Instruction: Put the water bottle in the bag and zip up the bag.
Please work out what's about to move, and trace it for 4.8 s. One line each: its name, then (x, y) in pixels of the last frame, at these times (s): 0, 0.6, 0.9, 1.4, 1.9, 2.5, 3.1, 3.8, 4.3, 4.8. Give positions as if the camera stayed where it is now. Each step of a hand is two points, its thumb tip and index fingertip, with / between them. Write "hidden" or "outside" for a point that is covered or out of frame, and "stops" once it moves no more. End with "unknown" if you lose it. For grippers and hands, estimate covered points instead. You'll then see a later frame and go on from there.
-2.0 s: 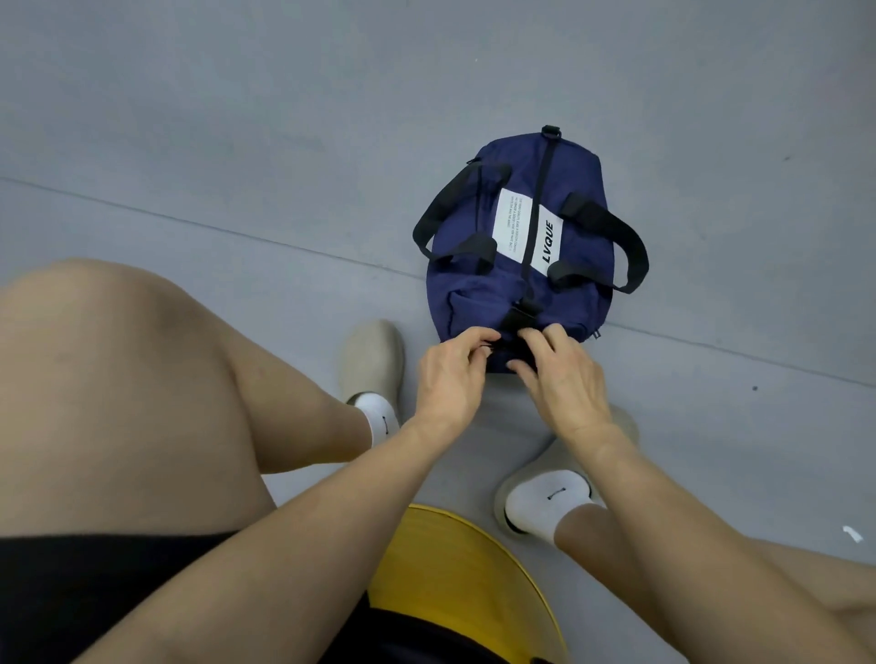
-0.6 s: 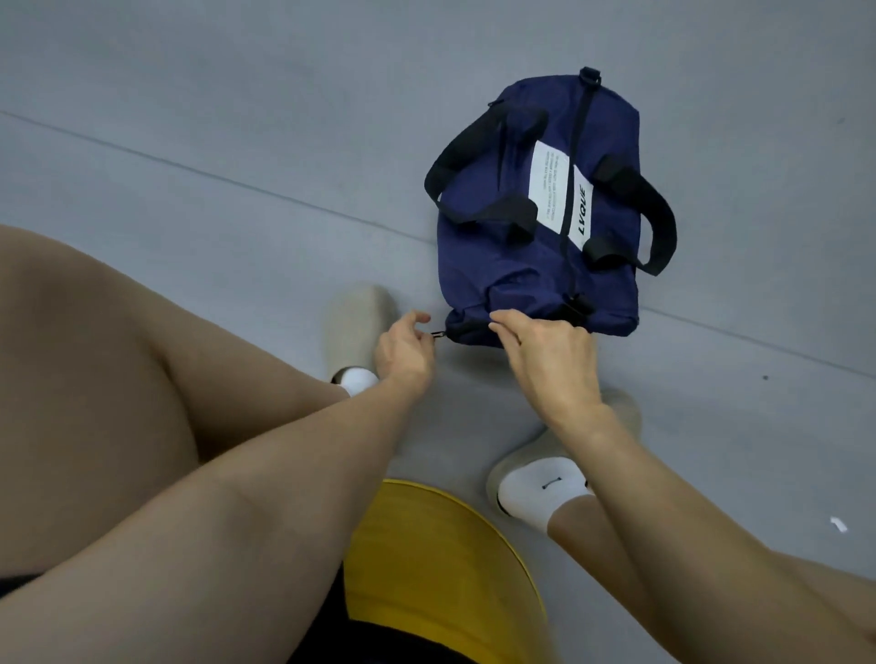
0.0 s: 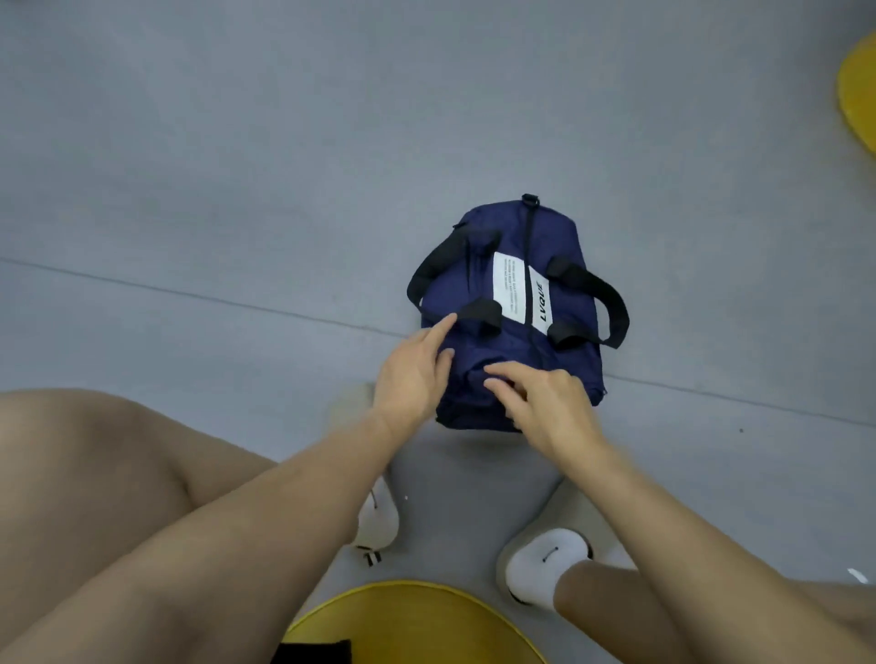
navy duffel bag: (513, 309) (527, 313) (525, 307) (535, 294) (533, 297) (530, 290) (530, 293) (538, 291) (521, 294) (504, 262)
left hand: (446, 348)/(449, 312) (542, 369)/(457, 335) (511, 363)/(473, 314) (437, 258)/(437, 218) (461, 356)/(466, 322) (446, 346)/(469, 334) (437, 347)/(460, 335) (472, 275)/(427, 208) (435, 305)/(439, 313) (439, 201)/(440, 176)
right hand: (490, 380)/(485, 365) (572, 416)/(585, 359) (557, 405)/(559, 359) (438, 365)/(450, 325) (483, 397)/(488, 354) (474, 363)/(479, 360) (559, 358)/(560, 366) (543, 334)/(542, 343) (623, 280)/(619, 238) (548, 362)/(554, 342)

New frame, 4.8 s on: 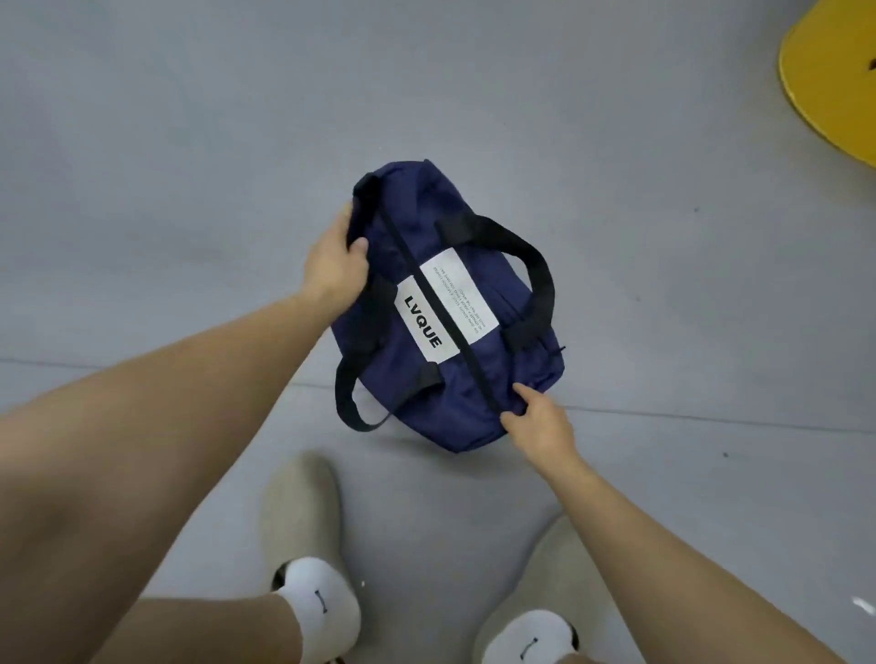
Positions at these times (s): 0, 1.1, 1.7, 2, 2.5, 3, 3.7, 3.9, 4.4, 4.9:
navy duffel bag: (442, 307) (414, 287) (419, 287) (421, 288) (427, 281) (419, 278) (414, 291) (404, 293) (348, 311) (344, 310)
left hand: (356, 244)/(356, 213) (395, 349)/(399, 349) (388, 361)/(380, 361) (388, 406)/(405, 380) (385, 373)/(401, 352) (352, 370)/(372, 352) (475, 400)/(472, 381) (439, 412)/(450, 384) (287, 455)/(301, 441) (321, 444)/(310, 414)
right hand: (507, 417)/(512, 388) (402, 432)/(416, 408) (412, 407)/(413, 407) (415, 410)/(412, 403) (451, 391)/(444, 392) (529, 392)/(523, 396) (530, 364)/(524, 352) (509, 338)/(542, 326) (369, 296)/(381, 304) (339, 358)/(315, 325)

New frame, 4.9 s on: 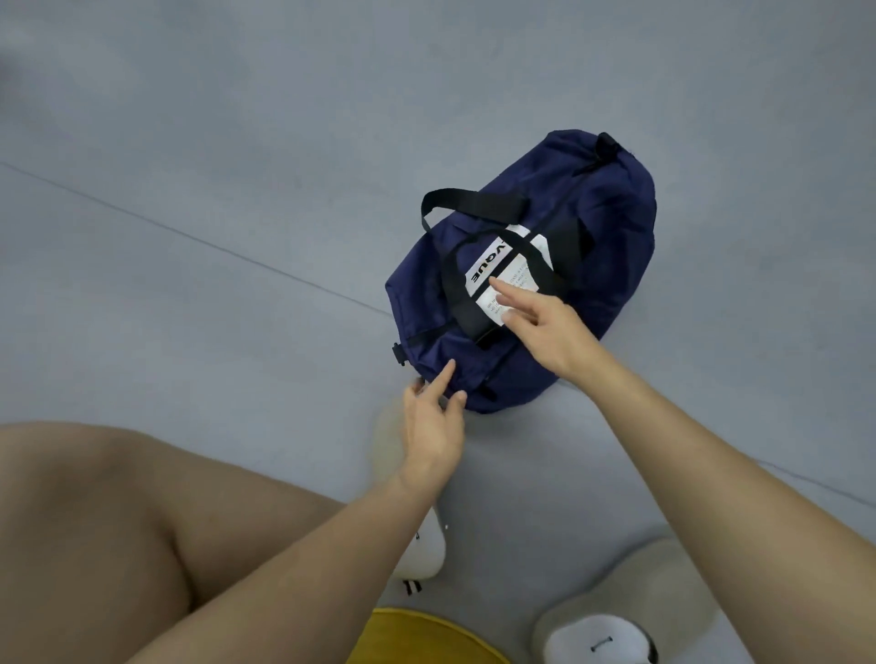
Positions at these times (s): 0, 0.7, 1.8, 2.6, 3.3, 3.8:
navy duffel bag: (524, 271) (529, 263) (535, 276) (569, 315) (564, 322) (565, 322)
left hand: (460, 390)/(454, 360) (446, 385)/(458, 351) (450, 387)/(480, 364) (483, 355)/(503, 339) (521, 344)/(498, 310) (554, 322)/(521, 326)
right hand: (505, 316)/(491, 278) (483, 376)/(488, 370) (589, 321)/(593, 332) (531, 359)/(542, 345) (736, 432)/(709, 428) (596, 343)/(627, 344)

